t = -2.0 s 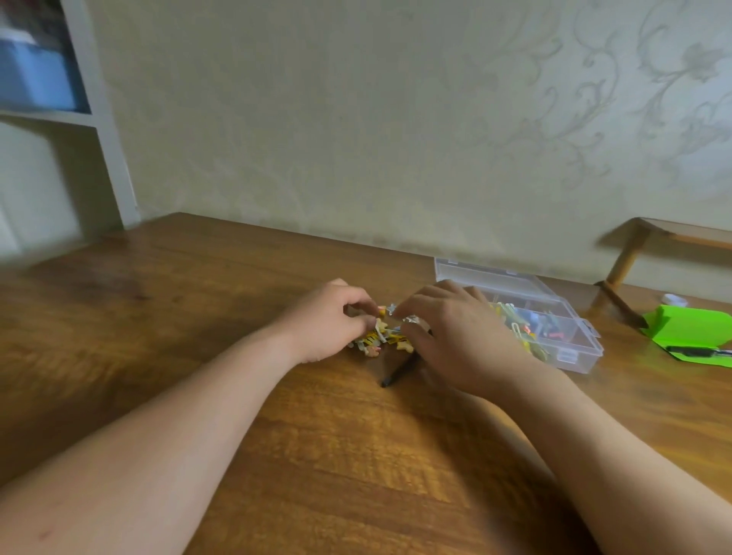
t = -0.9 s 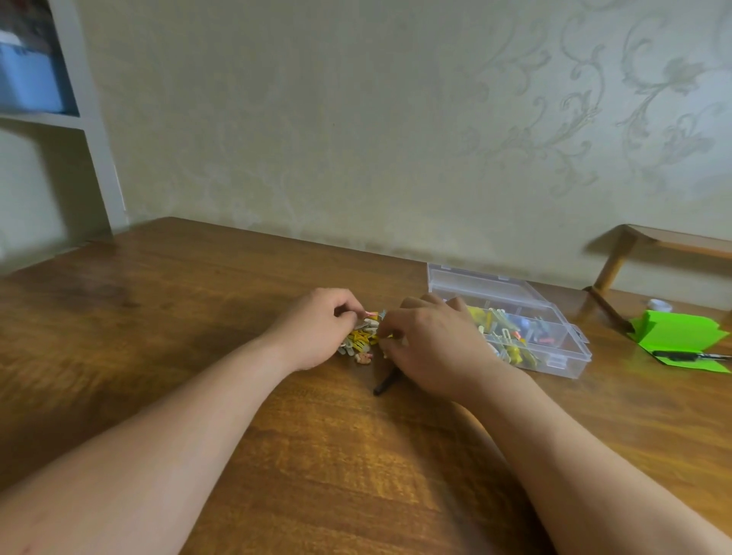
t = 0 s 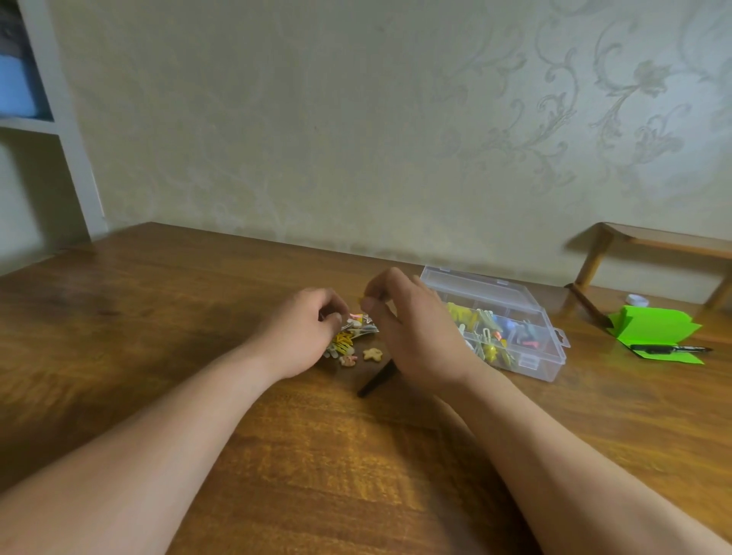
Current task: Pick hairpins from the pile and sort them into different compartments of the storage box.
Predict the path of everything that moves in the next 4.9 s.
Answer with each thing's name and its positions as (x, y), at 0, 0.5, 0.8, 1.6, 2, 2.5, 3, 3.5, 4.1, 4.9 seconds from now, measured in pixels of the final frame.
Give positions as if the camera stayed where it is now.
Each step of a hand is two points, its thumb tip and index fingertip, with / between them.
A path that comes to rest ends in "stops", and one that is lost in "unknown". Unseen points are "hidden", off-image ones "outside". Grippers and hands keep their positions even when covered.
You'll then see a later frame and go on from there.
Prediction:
right hand: (370, 298)/(367, 297) (452, 299)/(441, 293) (471, 307)/(458, 302) (532, 335)/(528, 333) (527, 334)/(525, 335) (538, 330)/(534, 336) (492, 305)/(486, 311) (393, 341)/(380, 341) (374, 341)/(369, 338) (536, 320)/(535, 324)

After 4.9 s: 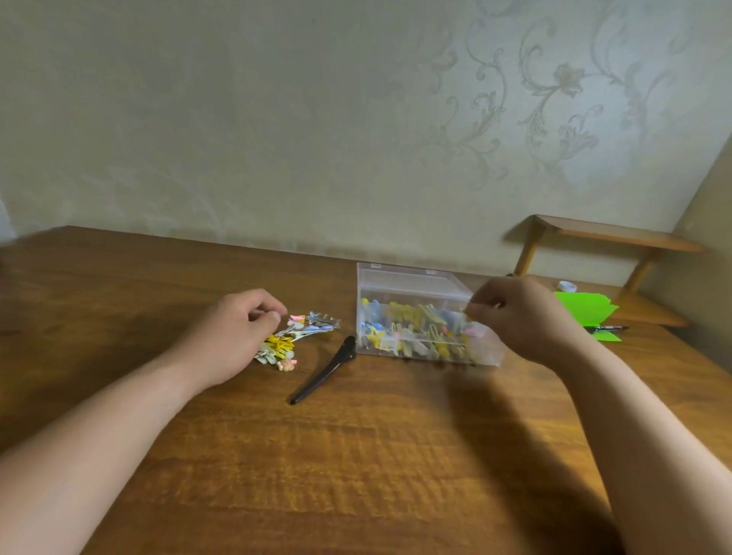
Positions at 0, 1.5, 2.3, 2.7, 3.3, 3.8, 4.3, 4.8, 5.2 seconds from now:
light blue hairpins: (309, 331) (309, 331) (302, 291) (357, 265) hidden hidden hidden hidden hidden
gray hairpins: (325, 320) (325, 320) (325, 320) (325, 320) (325, 320) (325, 320) (325, 320) (311, 319) (325, 282)
left hand: (277, 309)/(291, 311) (268, 305)/(287, 303) (261, 284)/(276, 301) (266, 292)/(279, 299) (270, 298)/(281, 304) stops
right hand: (473, 312)/(472, 315) (330, 299)/(316, 299) (314, 296)/(309, 295) (361, 275)/(359, 270) (486, 328)/(479, 334) (465, 330)/(467, 334) (383, 298)/(381, 307) (333, 319)/(331, 322) (323, 278)/(325, 280)

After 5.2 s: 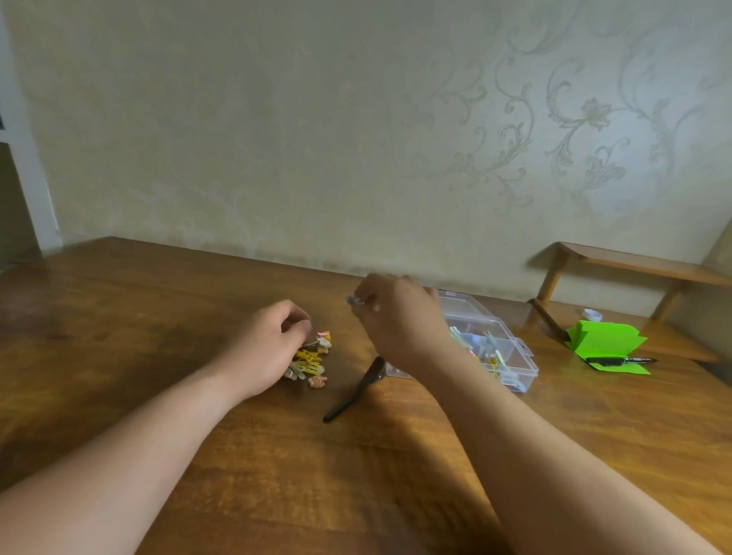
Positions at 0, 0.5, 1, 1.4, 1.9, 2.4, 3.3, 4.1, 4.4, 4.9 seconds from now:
gray hairpins: (355, 301) (455, 318) hidden hidden hidden hidden hidden hidden hidden hidden
left hand: (306, 317)/(314, 317) (307, 323)/(314, 326) (308, 322)/(315, 327) (309, 321)/(316, 326) (293, 308)/(303, 307) (289, 306)/(299, 306) (295, 313)/(306, 316) (295, 315)/(308, 317) (293, 310)/(307, 313) (293, 308)/(306, 314)
right hand: (354, 298)/(356, 299) (459, 321)/(462, 328) (435, 342)/(437, 343) (438, 332)/(438, 337) (371, 322)/(364, 325) (324, 340)/(317, 335) (452, 334)/(453, 340) (431, 316)/(427, 327) (344, 310)/(332, 316) (329, 321)/(323, 320)

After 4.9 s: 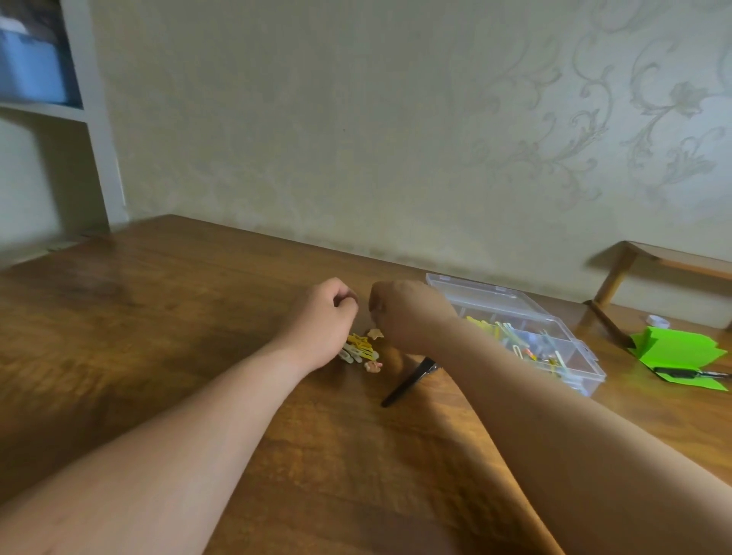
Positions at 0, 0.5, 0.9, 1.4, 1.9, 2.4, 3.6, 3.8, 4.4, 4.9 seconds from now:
left hand: (350, 292)/(361, 299) (350, 299)/(363, 303) (348, 302)/(361, 303) (349, 303)/(362, 305) (343, 291)/(356, 293) (346, 292)/(357, 293) (347, 301)/(359, 303) (348, 299)/(360, 301) (333, 287)/(348, 292) (338, 285)/(349, 292)
right hand: (382, 308)/(375, 307) (520, 300)/(517, 298) (522, 337)/(517, 337) (519, 336)/(507, 340) (397, 307)/(380, 309) (380, 329)/(376, 323) (555, 350)/(538, 359) (550, 339)/(531, 343) (375, 327)/(354, 323) (365, 333)/(362, 334)

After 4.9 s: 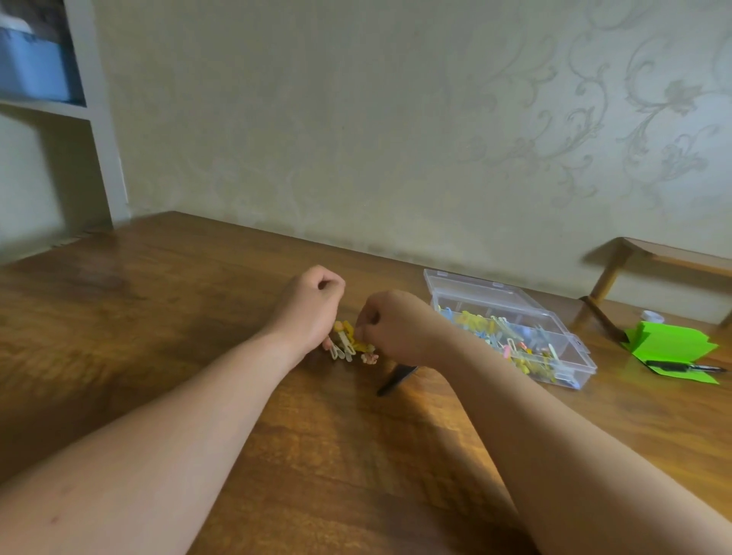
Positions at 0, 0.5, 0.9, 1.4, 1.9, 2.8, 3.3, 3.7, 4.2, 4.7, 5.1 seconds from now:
bunch of yellow hairpins: (353, 335) (383, 311) (450, 273) (488, 321) (452, 326) hidden hidden hidden hidden hidden hidden
yellow hairpin with pale tip: hidden (364, 342) (364, 342) (364, 342) (364, 342) (364, 342) (347, 335) (350, 334) (363, 312) (470, 319) hidden
left hand: (336, 279)/(346, 286) (357, 283)/(366, 296) (363, 291)/(369, 298) (363, 296)/(369, 302) (362, 296)/(370, 303) (341, 281)/(356, 288) (347, 286)/(359, 294) stops
right hand: (362, 326)/(359, 327) (394, 305)/(382, 293) (459, 276)/(455, 278) (499, 306)/(495, 308) (461, 320)/(460, 313) (419, 308)/(409, 311) (365, 327)/(362, 329) (361, 330)/(358, 324) (376, 319)/(372, 315) (479, 319)/(478, 324) (447, 311)/(440, 312)

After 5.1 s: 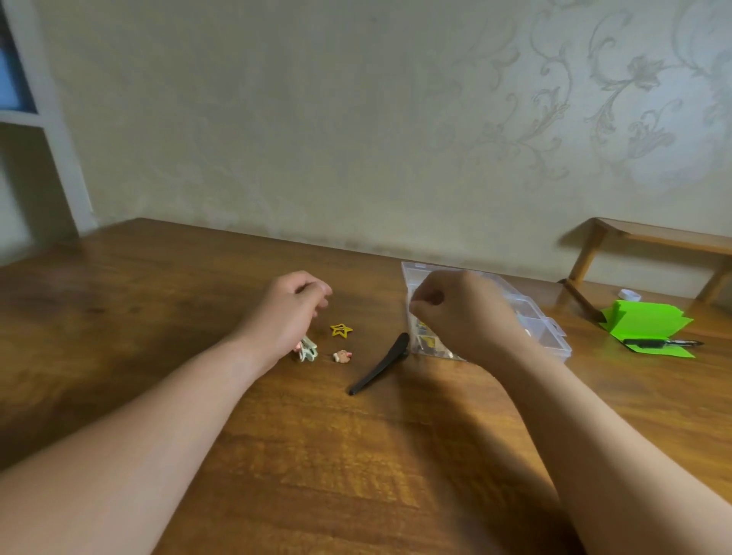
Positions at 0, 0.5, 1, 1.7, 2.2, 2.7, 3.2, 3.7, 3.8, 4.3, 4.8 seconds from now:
pink flower hair clip: (342, 356) (342, 356) (342, 356) (342, 356) (342, 356) (425, 329) (503, 304) hidden hidden hidden hidden
left hand: (318, 285)/(334, 293) (305, 275)/(322, 284) (305, 275)/(321, 286) (311, 284)/(329, 291) (314, 284)/(328, 292) (315, 284)/(328, 292) (316, 285)/(332, 292) (314, 288)/(332, 294) (314, 287)/(332, 293) (292, 267)/(314, 282) (289, 267)/(312, 280)
right hand: (419, 303)/(413, 305) (345, 324)/(341, 323) (377, 299)/(373, 293) (483, 319)/(477, 323) (343, 336)/(340, 330) (347, 343)/(344, 340) (513, 300)/(501, 302) (495, 320)/(482, 319) (494, 312)/(481, 311) (341, 304)/(329, 304) (314, 344)/(311, 344)

